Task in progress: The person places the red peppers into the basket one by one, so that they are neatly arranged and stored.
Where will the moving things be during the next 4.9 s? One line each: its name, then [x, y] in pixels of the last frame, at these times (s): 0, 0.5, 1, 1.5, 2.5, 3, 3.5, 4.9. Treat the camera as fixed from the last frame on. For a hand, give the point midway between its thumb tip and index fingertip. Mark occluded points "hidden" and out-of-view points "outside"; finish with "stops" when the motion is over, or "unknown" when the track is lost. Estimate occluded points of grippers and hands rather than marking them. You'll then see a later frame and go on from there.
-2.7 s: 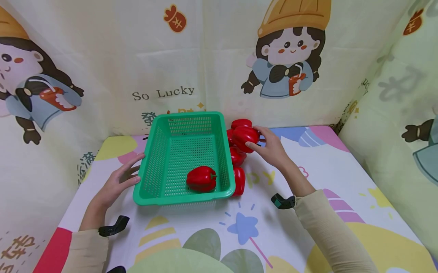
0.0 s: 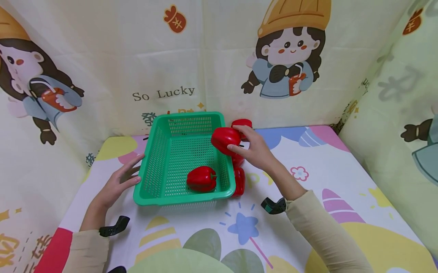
red bell pepper: [226, 140] [221, 142] [217, 144] [214, 146] [178, 149] stops
right hand: [230, 138] [225, 140] [222, 141] [218, 143] [218, 146] [223, 145] [229, 144] [235, 147]

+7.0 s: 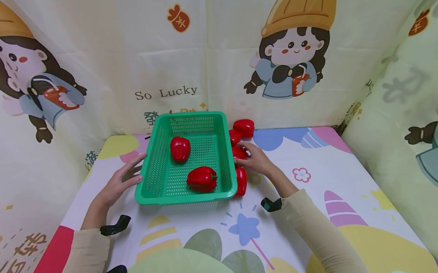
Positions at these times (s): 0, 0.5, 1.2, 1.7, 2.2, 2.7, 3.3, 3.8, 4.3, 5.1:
red bell pepper: [239, 155] [240, 154] [241, 153] [241, 152] [241, 151] [242, 150] [242, 150] [243, 149] stops
right hand: [236, 153] [236, 153] [238, 152] [240, 150] [241, 149] [241, 148] [242, 147] [244, 145] stops

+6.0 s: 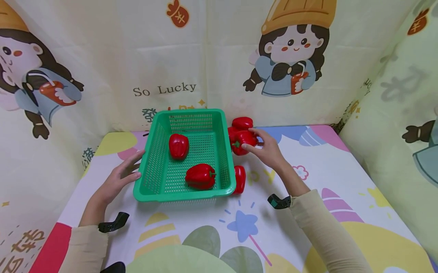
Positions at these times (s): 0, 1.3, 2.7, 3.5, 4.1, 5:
red bell pepper: [244, 143] [244, 140] [230, 141] [222, 143] [219, 145] [213, 147]
right hand: [246, 138] [247, 135] [234, 137] [226, 139] [222, 140] [216, 142]

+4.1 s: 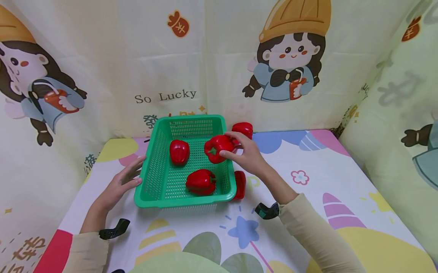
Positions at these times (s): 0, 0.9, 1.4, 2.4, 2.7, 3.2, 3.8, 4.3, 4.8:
red bell pepper: [218, 149] [213, 152] [212, 153] [210, 156] [209, 157] [202, 159] stops
right hand: [222, 144] [215, 147] [214, 149] [211, 151] [212, 150] [214, 148] [221, 148] [224, 149] [227, 151]

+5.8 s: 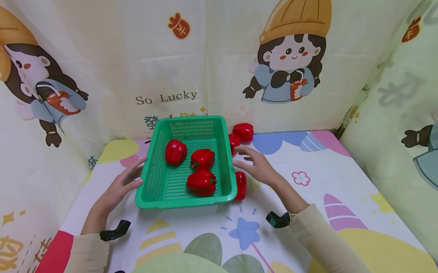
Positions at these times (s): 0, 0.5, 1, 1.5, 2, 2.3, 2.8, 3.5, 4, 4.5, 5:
right hand: [234, 157] [234, 162] [234, 167] [234, 169] [236, 174] [236, 176] [234, 180] [233, 182] [234, 182] [238, 179] [239, 177]

